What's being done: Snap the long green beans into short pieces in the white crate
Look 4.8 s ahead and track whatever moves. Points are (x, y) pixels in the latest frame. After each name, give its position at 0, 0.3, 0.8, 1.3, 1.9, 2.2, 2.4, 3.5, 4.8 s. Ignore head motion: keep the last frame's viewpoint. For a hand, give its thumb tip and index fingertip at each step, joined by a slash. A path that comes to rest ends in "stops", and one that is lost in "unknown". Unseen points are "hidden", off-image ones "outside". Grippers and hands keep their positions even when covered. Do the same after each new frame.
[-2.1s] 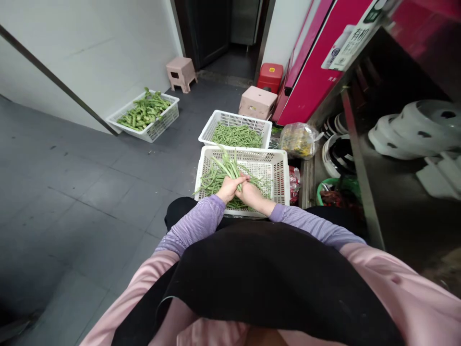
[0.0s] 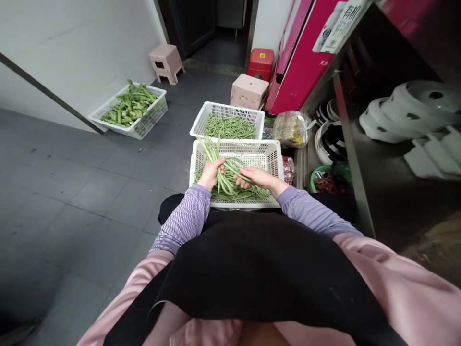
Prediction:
bunch of long green beans: (219, 169) (220, 174) (224, 185) (223, 178) (222, 167) (240, 173) (238, 172) (223, 169) (222, 168)
handful of short green bean pieces: (244, 178) (247, 182) (239, 186) (243, 190) (249, 180) (252, 178) (253, 176) (242, 177) (256, 176)
left hand: (226, 157)/(220, 162) (226, 163)/(222, 168) (232, 173)/(229, 177) (229, 172)/(228, 173) (232, 165)/(229, 166) (244, 178)/(241, 179) (247, 176)/(244, 178) (228, 164)/(232, 154) (235, 163)/(230, 162)
right hand: (237, 171)/(238, 177) (239, 168)/(248, 175) (232, 185)/(237, 188) (232, 185)/(237, 192) (240, 170)/(245, 178) (246, 163)/(250, 168) (248, 162)/(250, 167) (233, 180)/(235, 180) (248, 161)/(253, 171)

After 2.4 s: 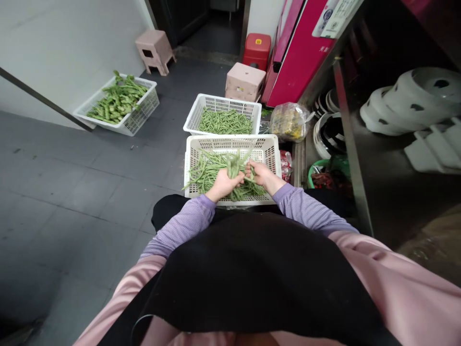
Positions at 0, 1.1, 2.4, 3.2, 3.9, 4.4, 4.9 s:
bunch of long green beans: (234, 171) (218, 167) (218, 167) (220, 167) (227, 170) (226, 167) (214, 165)
handful of short green bean pieces: (251, 174) (239, 175) (254, 174) (245, 179) (251, 176) (253, 195) hidden
left hand: (244, 175)/(241, 177) (224, 162)/(228, 152) (231, 162)/(226, 160) (234, 162)/(230, 165) (240, 168)/(235, 172) (233, 173)/(229, 171) (223, 156)/(222, 151)
right hand: (245, 159)/(247, 165) (229, 179)/(231, 179) (244, 159)/(250, 169) (240, 164)/(241, 170) (246, 164)/(246, 167) (242, 184)/(244, 186) unknown

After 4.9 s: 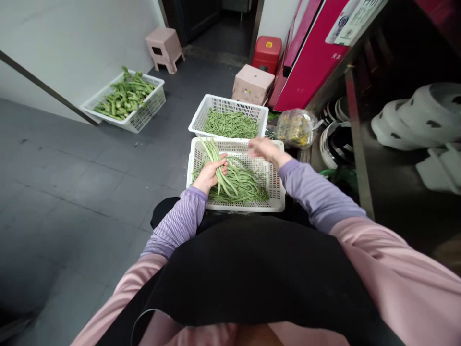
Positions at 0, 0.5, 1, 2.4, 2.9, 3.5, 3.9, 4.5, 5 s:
bunch of long green beans: (220, 170) (221, 171) (220, 174) (226, 174) (221, 178) (228, 179) (238, 183) (227, 192) (231, 198)
handful of short green bean pieces: hidden hidden hidden (253, 187) (248, 198) (255, 193) (247, 204) hidden hidden
left hand: (229, 162)/(229, 157) (226, 167)/(224, 161) (226, 161)/(223, 163) (240, 171)/(234, 174) (229, 172)/(227, 174) (238, 183)/(233, 186) (245, 191)/(241, 192) (236, 180)/(230, 186) (239, 199)/(239, 198)

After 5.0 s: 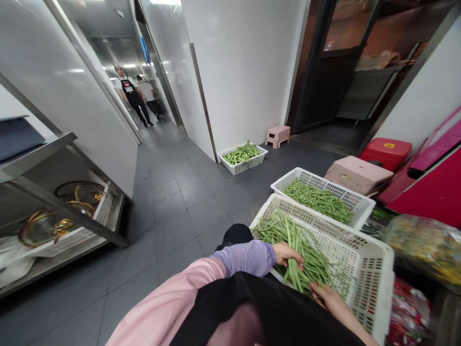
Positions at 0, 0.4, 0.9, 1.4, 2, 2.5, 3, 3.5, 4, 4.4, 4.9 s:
bunch of long green beans: (293, 258) (295, 252) (298, 246) (303, 258) (286, 222) (292, 221) (310, 231) (324, 251) (314, 239) (295, 227) (299, 224)
handful of short green bean pieces: hidden (331, 288) (337, 290) (319, 292) (324, 281) (336, 285) (359, 280) (331, 271) (312, 268) (325, 283) (335, 276)

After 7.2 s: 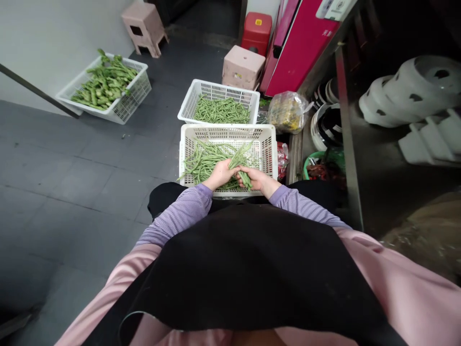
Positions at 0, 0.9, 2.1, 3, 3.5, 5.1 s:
bunch of long green beans: (236, 161) (216, 165) (226, 156) (228, 164) (218, 160) (214, 160)
left hand: (242, 172)/(237, 170) (225, 154)/(219, 155) (236, 158)/(228, 159) (244, 165)/(236, 168) (228, 154)/(228, 152) (217, 145)/(219, 151)

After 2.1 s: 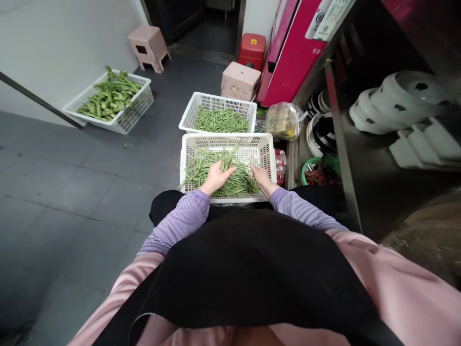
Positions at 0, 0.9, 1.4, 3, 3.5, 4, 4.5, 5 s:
bunch of long green beans: (226, 162) (229, 170) (218, 167) (214, 167) (210, 171) (212, 169) (214, 166) (216, 166)
left hand: (236, 165)/(228, 166) (243, 171)/(236, 174) (228, 161)/(228, 159) (217, 152)/(220, 158) (211, 159)/(212, 163) unknown
right hand: (248, 164)/(253, 173) (234, 167)/(236, 174) (236, 177)/(238, 180) (231, 191)/(236, 191) (231, 190)/(232, 191) (233, 191)/(236, 197) (250, 173)/(255, 181) (237, 169)/(242, 176)

